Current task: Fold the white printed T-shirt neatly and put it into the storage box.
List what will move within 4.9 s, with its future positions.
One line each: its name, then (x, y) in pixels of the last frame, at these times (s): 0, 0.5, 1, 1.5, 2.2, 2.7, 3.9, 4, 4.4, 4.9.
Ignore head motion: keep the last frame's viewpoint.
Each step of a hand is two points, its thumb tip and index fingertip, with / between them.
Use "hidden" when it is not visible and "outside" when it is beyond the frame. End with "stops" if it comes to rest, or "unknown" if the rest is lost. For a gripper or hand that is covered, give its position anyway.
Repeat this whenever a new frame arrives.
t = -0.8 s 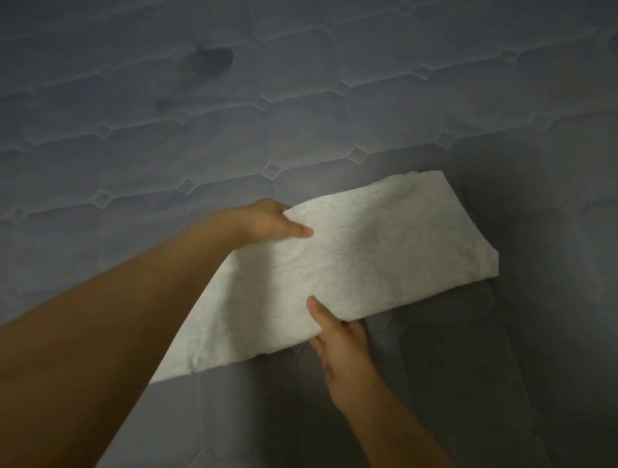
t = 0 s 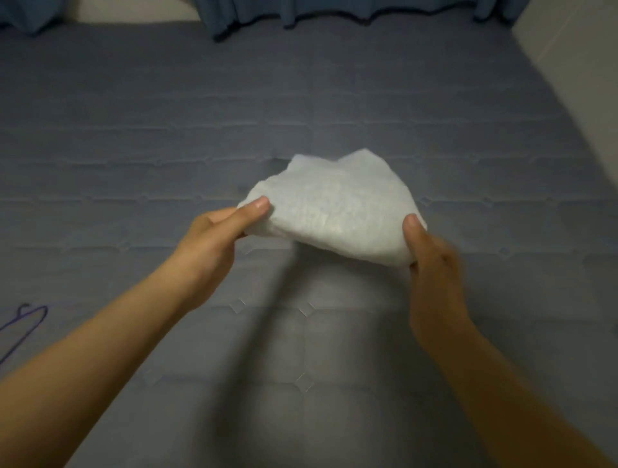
folded white T-shirt: (333, 207) (310, 340) (312, 336) (334, 258) hidden hidden hidden hidden hidden hidden
left hand: (269, 207)/(283, 217) (276, 384)/(273, 384) (292, 296)/(277, 314) (290, 237)/(290, 214) unknown
right hand: (397, 214)/(383, 241) (365, 388)/(364, 384) (326, 294)/(350, 309) (371, 205)/(369, 204) unknown

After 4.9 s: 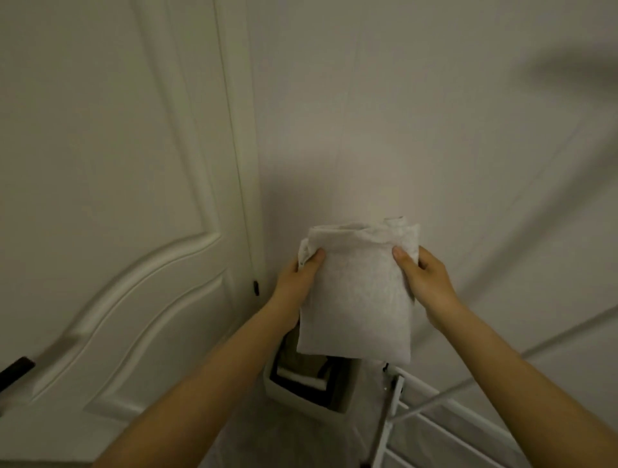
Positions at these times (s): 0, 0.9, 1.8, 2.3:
folded white T-shirt: (357, 291) (315, 345) (308, 347) (308, 343)
left hand: (322, 246)/(310, 252) (300, 321)/(299, 324) (296, 327)/(295, 333) (305, 342)/(307, 323)
right hand: (396, 245)/(392, 243) (339, 323)/(341, 331) (326, 331)/(328, 337) (316, 336)/(332, 330)

